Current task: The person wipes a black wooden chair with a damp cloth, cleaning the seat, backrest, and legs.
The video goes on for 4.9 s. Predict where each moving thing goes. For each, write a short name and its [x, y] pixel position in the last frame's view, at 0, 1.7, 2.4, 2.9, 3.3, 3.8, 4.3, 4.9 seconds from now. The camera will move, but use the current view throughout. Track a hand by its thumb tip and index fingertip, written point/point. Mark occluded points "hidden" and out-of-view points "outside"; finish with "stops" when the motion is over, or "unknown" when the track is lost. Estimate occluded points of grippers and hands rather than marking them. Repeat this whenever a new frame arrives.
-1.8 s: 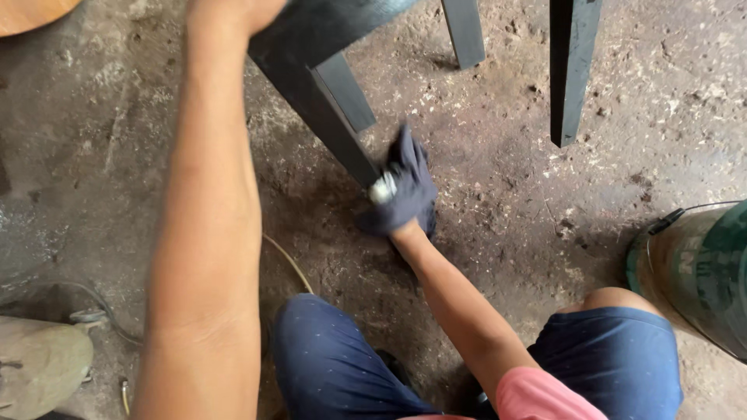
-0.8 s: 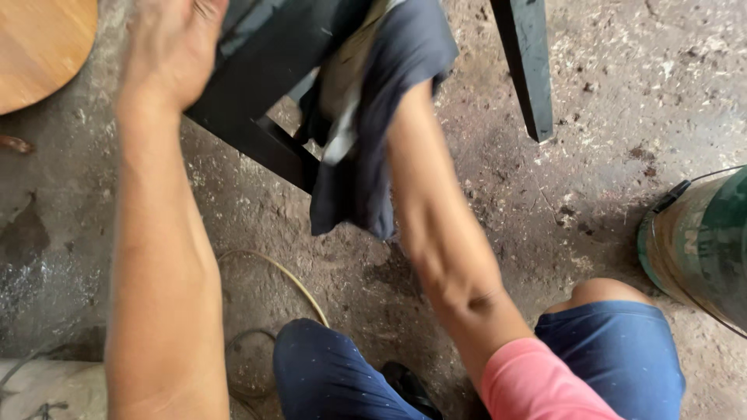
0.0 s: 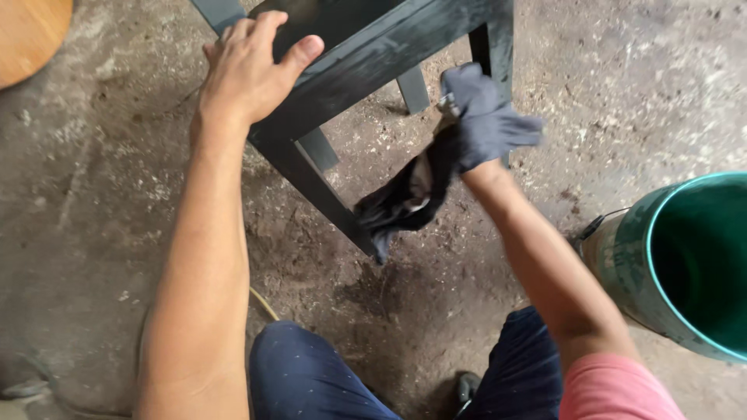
black wooden chair: [356, 47] [336, 51] [354, 41] [347, 44] [408, 4] outside outside [326, 18]
dark grey cloth: [455, 140] [506, 113] [489, 167] [468, 17] [320, 89] [419, 114] [325, 63] [342, 122]
left hand: [317, 45]/[279, 12] [295, 9]/outside outside [305, 20]/outside [310, 26]/outside [297, 30]/outside [310, 80]/[305, 37] [316, 102]/[330, 46]
right hand: [425, 105]/[429, 100] [486, 66]/[493, 72] [485, 148]/[487, 150] outside [317, 130]/[323, 89] [367, 91]/[384, 85] [309, 53]/[315, 41] [321, 153]/[370, 86]

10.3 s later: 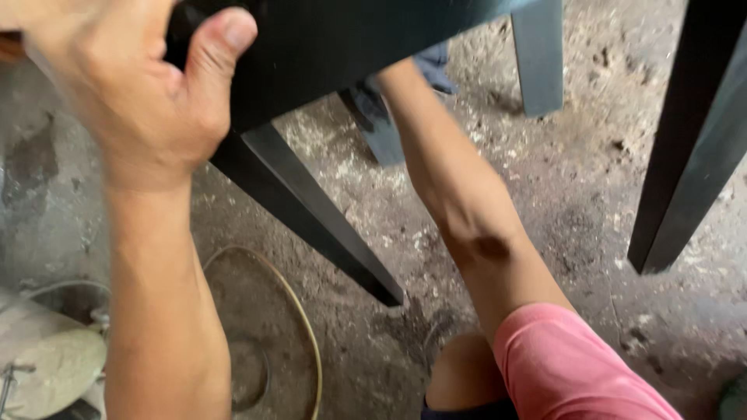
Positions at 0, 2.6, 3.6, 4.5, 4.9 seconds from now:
black wooden chair: [350, 41] hidden outside outside outside
dark grey cloth: hidden [394, 33] [335, 91] [372, 36] outside

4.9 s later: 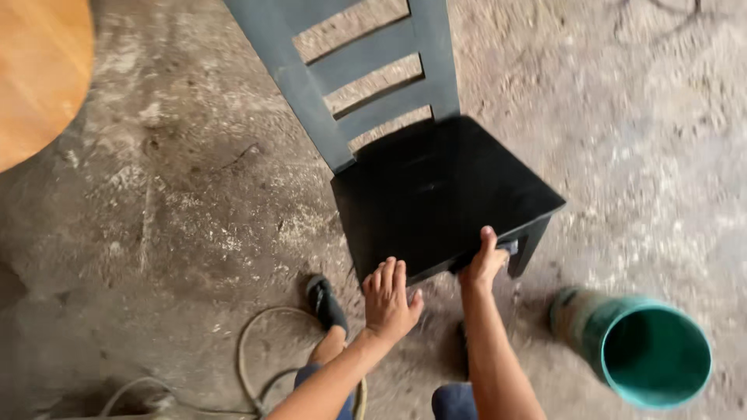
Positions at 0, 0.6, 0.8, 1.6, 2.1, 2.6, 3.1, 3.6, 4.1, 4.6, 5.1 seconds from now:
black wooden chair: [432, 192] [447, 169] [453, 154] [443, 185] [430, 202] [439, 239] [439, 239] [439, 239] [439, 239] [433, 240] [418, 228]
dark grey cloth: [504, 249] [529, 240] [539, 232] [493, 265] [455, 251] [401, 311] [448, 347] [439, 326] [438, 321] [421, 136] [435, 141]
left hand: [417, 292]/[402, 263] [342, 64]/[327, 61] [341, 88]/[333, 83] [330, 77]/[332, 76] [328, 107]/[322, 89] [372, 276]/[396, 280] [428, 361]/[453, 344] [420, 328]/[436, 317] [429, 340]/[434, 319] [430, 145]/[410, 129] [461, 151]/[439, 141]
right hand: [490, 231]/[489, 230] [517, 228]/[514, 223] [521, 226]/[520, 218] [474, 248]/[485, 252] [440, 244]/[457, 247] [417, 338]/[424, 316] [453, 388]/[465, 340] [459, 348]/[456, 324] [506, 331]/[498, 315] [462, 203]/[483, 168] [477, 199]/[497, 168]

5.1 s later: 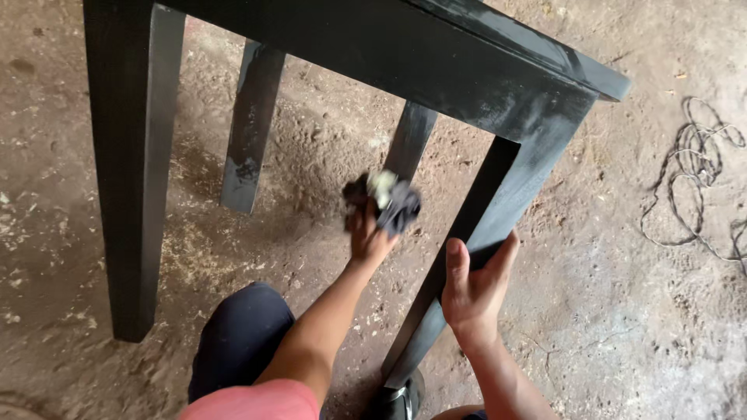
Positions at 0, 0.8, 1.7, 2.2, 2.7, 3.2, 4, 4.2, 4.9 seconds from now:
black wooden chair: [385, 52] [393, 69] [404, 48] [416, 88] [415, 87] [397, 50] [414, 47] [376, 46] [396, 52]
dark grey cloth: [383, 201] [394, 167] [494, 124] [439, 130] [413, 197] [275, 2] [411, 70] [403, 142] [407, 103]
left hand: [407, 234]/[390, 201] [410, 194]/[401, 162] [498, 128]/[496, 115] [458, 162]/[445, 151] [424, 191]/[416, 184] [343, 13]/outside [436, 88]/[420, 52] [409, 167]/[412, 138] [400, 98]/[423, 83]
right hand: [455, 242]/[497, 214] [459, 239]/[500, 214] [472, 228]/[509, 205] [462, 224]/[489, 196] [465, 229]/[485, 200] [472, 233]/[496, 199] [476, 233]/[499, 200] [469, 233]/[500, 198] [468, 225]/[493, 194]

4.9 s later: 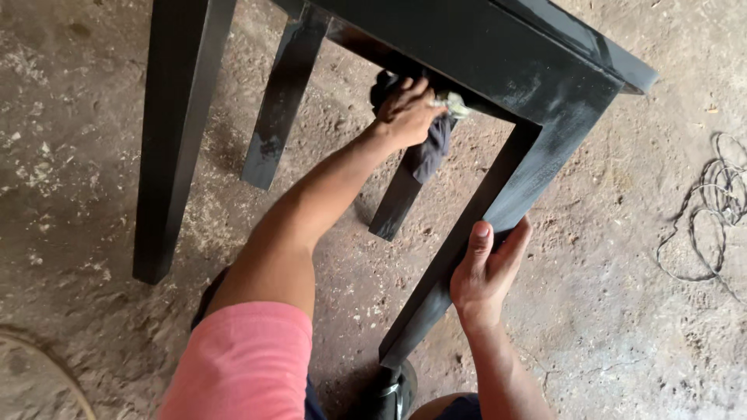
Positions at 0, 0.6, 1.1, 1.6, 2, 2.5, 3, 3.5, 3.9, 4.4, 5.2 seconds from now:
black wooden chair: [449, 44] [452, 32] [443, 22] [427, 15] [416, 15] [419, 4] [426, 12] [481, 61] [483, 93] [475, 57] [445, 30]
dark grey cloth: [423, 123] [390, 116] [401, 102] [348, 72] [345, 130] [356, 67] [404, 111] [397, 93] [341, 212] [334, 212] [236, 166]
left hand: [417, 118]/[439, 106] [384, 108]/[384, 110] [347, 58]/[347, 59] [329, 28]/[329, 27] [316, 89]/[326, 86] [330, 16]/[336, 14] [413, 126]/[409, 117] [407, 109]/[394, 106] [362, 210]/[348, 198] [343, 201]/[331, 161] [268, 184]/[249, 143]
right hand: [482, 226]/[505, 203] [483, 224]/[507, 202] [484, 220]/[504, 204] [472, 222]/[499, 201] [468, 220]/[500, 198] [473, 212]/[495, 194] [473, 213]/[502, 197] [471, 213]/[495, 192] [465, 224]/[490, 202] [466, 222]/[517, 208] [358, 226]/[363, 195]

